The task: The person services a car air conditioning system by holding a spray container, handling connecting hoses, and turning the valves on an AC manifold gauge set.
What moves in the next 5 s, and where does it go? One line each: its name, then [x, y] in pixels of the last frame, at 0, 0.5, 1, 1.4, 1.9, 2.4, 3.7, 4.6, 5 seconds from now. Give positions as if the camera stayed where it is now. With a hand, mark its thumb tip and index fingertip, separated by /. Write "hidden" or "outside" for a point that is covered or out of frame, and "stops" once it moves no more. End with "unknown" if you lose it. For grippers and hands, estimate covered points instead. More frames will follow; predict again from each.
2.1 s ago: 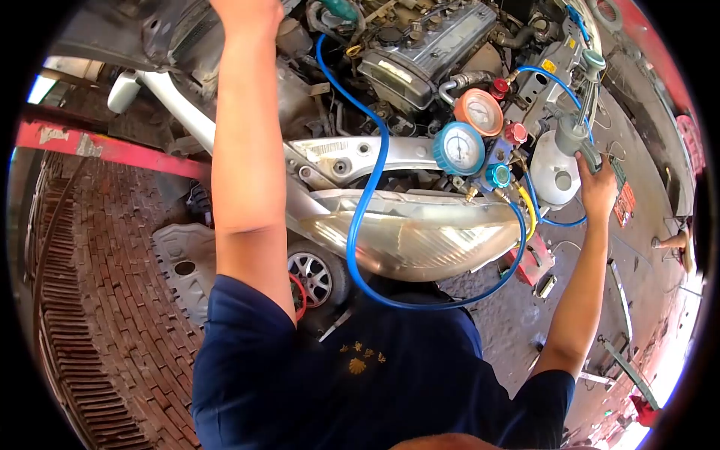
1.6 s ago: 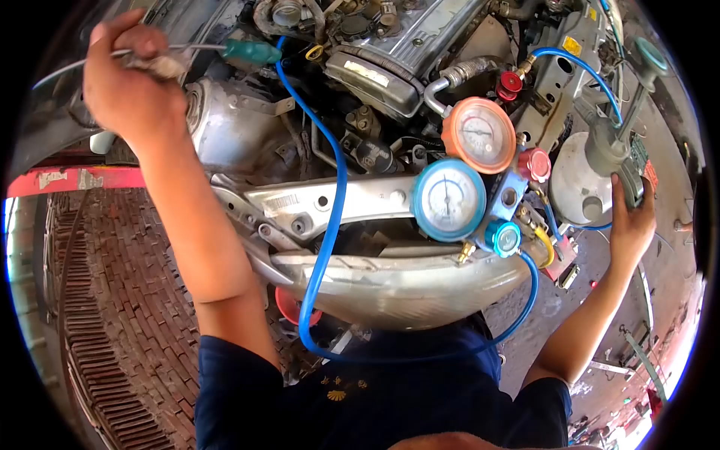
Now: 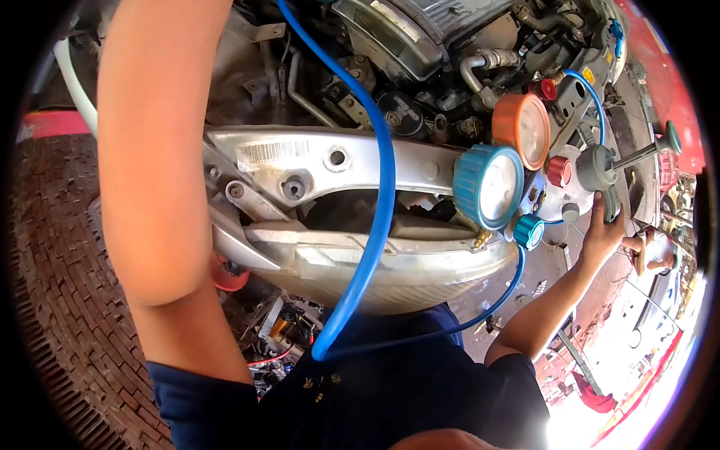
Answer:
white pump spray bottle with grey handle: hidden [583, 180] [586, 177] [588, 176] [588, 178] [590, 180] [560, 184] stops
green-handled screwdriver with crumpled rag: hidden outside outside outside outside [310, 26] outside outside outside

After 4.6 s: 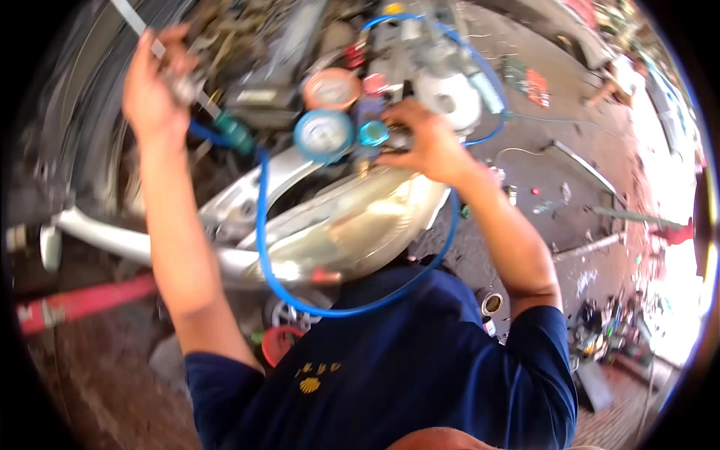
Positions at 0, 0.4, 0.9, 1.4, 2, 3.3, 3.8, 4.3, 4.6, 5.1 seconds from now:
green-handled screwdriver with crumpled rag: [186, 81] [175, 109] [163, 94] [160, 88] [162, 99] [160, 90] [163, 92] [167, 97] stops
left hand: [149, 41]/[179, 31] [132, 59]/[159, 45] [119, 62]/[145, 44] [113, 65]/[151, 44] [108, 77]/[138, 58] [112, 67]/[146, 49] [114, 67]/[145, 49] [114, 70]/[144, 53] [118, 68]/[148, 51] [121, 71]/[147, 54]
right hand: [383, 161]/[384, 119] [346, 198]/[344, 153] [375, 197]/[380, 134] unknown

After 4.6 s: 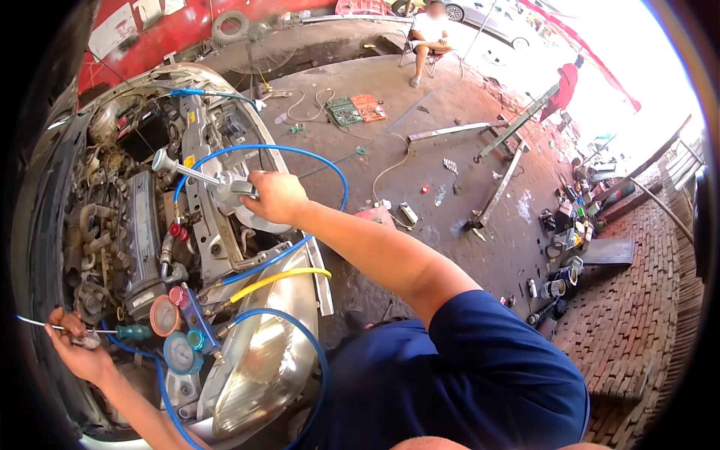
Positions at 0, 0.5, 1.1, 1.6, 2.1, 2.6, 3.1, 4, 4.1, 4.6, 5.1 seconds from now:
white pump spray bottle with grey handle: [252, 205] [253, 205] [252, 205] [244, 206] [235, 208] [234, 220] [238, 221] [235, 209] [237, 207] [240, 211] [244, 212]
right hand: [246, 200]/[260, 187] [237, 186]/[261, 196] [232, 187]/[258, 200] [236, 192]/[248, 195] [183, 184]/[218, 194] [168, 237]/[204, 218] [169, 235]/[209, 216] [169, 224]/[205, 201] [173, 221]/[207, 198] [173, 219]/[213, 201] [171, 214]/[223, 200]

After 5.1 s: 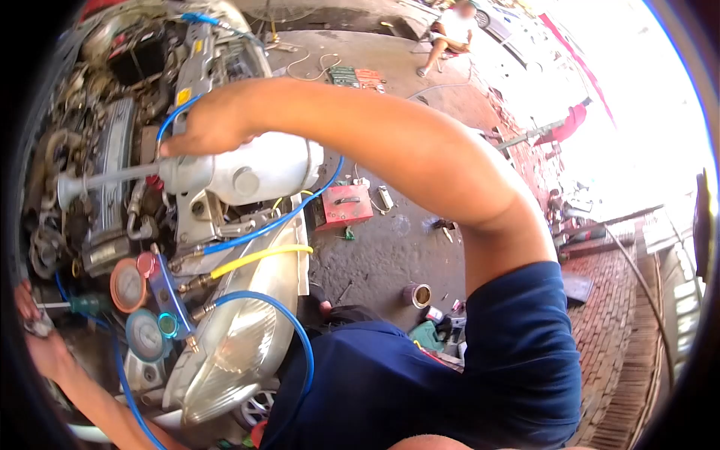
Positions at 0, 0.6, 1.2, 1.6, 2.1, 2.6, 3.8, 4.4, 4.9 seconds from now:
white pump spray bottle with grey handle: [242, 169] [236, 159] [211, 162] [207, 167] [207, 168] [177, 191] [156, 207] [183, 179] [275, 143]
green-handled screwdriver with crumpled rag: [47, 309] [44, 303] [40, 306] [40, 306] [41, 306] [42, 304] [37, 325] [37, 311] [38, 300]
right hand: [157, 156]/[228, 150] [164, 146]/[210, 143] [158, 148]/[215, 125] [153, 156]/[210, 131] [154, 158]/[209, 135] [112, 160]/[181, 148] [95, 188]/[149, 167] [128, 116]/[184, 129] [290, 101]/[308, 114]

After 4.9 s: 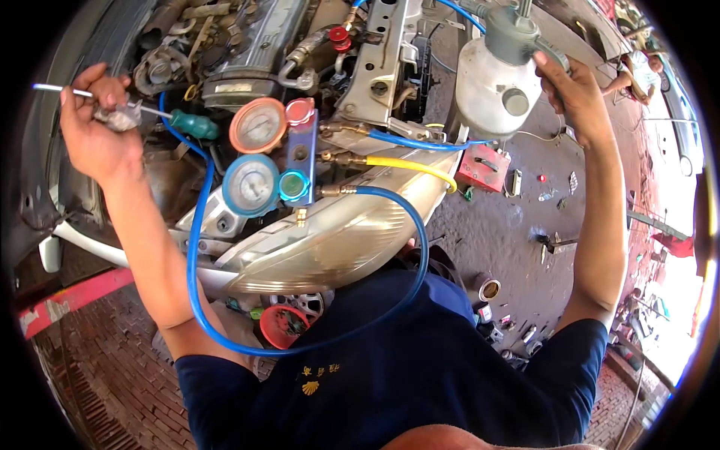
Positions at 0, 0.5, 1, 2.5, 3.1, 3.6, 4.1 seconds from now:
white pump spray bottle with grey handle: [499, 79] [456, 65] [454, 63] [464, 65] [453, 64] stops
left hand: [70, 96]/[105, 64] [66, 104]/[100, 72] [74, 98]/[106, 68] [61, 85]/[94, 64] [74, 103]/[103, 69] [69, 107]/[99, 73] [67, 106]/[100, 72]
right hand: [537, 54]/[541, 75] [478, 48]/[487, 50] [476, 42]/[483, 47] [478, 45]/[491, 46] [480, 42]/[490, 52] stops

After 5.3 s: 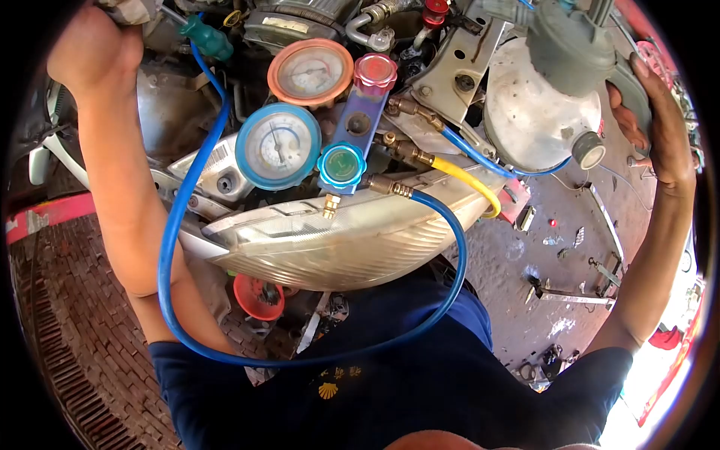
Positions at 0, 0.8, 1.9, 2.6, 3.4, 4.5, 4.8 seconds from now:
white pump spray bottle with grey handle: [548, 90] [540, 67] [550, 99] [548, 91] [553, 107] [549, 94] [550, 94]
right hand: [631, 61]/[611, 89] [606, 3]/[596, 17] [589, 112]/[588, 123] [579, 89]/[585, 109] [583, 92]/[589, 101] [581, 89]/[583, 105] [581, 90]/[583, 105]

